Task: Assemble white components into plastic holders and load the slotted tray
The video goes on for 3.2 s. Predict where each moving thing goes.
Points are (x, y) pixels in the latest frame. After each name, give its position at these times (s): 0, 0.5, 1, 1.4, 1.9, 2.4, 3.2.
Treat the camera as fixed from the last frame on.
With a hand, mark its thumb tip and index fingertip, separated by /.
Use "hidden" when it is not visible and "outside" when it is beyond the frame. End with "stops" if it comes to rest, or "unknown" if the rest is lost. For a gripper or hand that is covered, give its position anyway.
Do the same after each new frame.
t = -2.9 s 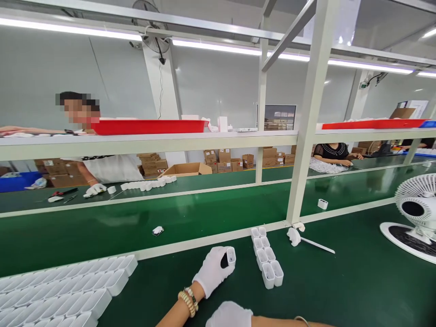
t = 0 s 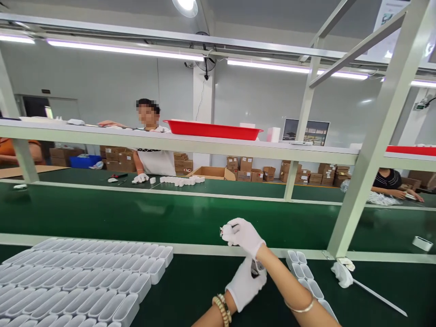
small white component: hidden (270, 257) (263, 271) (262, 271) (261, 273) (261, 273) (252, 271)

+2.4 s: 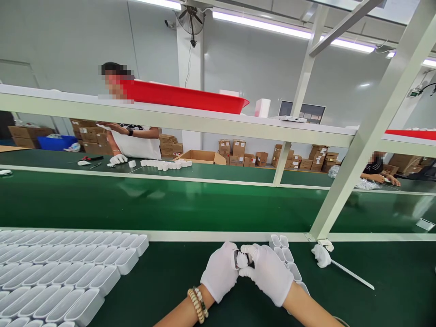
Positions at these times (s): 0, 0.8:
right hand: (242, 270)/(246, 268) (242, 278)/(238, 253)

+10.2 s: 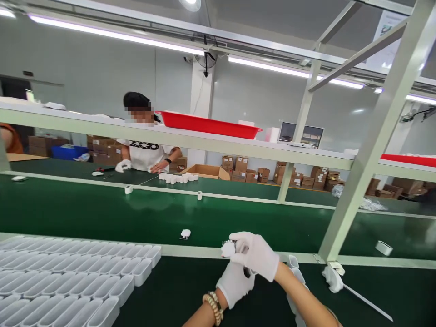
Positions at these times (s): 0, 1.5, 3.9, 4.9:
white plastic holder: (248, 271) (251, 262) hidden (347, 250)
small white component: (228, 249) (254, 263) hidden hidden
small white component: (185, 233) (185, 233) hidden (280, 242)
left hand: (242, 251)/(241, 256) (241, 274)/(250, 255) (274, 251)/(269, 235) (257, 272)/(251, 279)
right hand: (230, 259)/(228, 239) (261, 273)/(251, 258) unknown

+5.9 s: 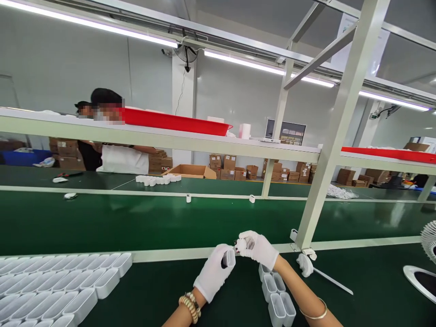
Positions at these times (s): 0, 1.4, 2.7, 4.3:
white plastic holder: (229, 259) (226, 257) (235, 260) (330, 234)
small white component: (240, 245) (235, 254) (232, 260) hidden
left hand: (230, 261)/(233, 251) (229, 260)/(231, 248) (228, 266)/(231, 250) (236, 278)/(236, 272)
right hand: (238, 254)/(239, 237) (238, 264)/(240, 261) (233, 274)/(227, 260) (260, 248)/(263, 245)

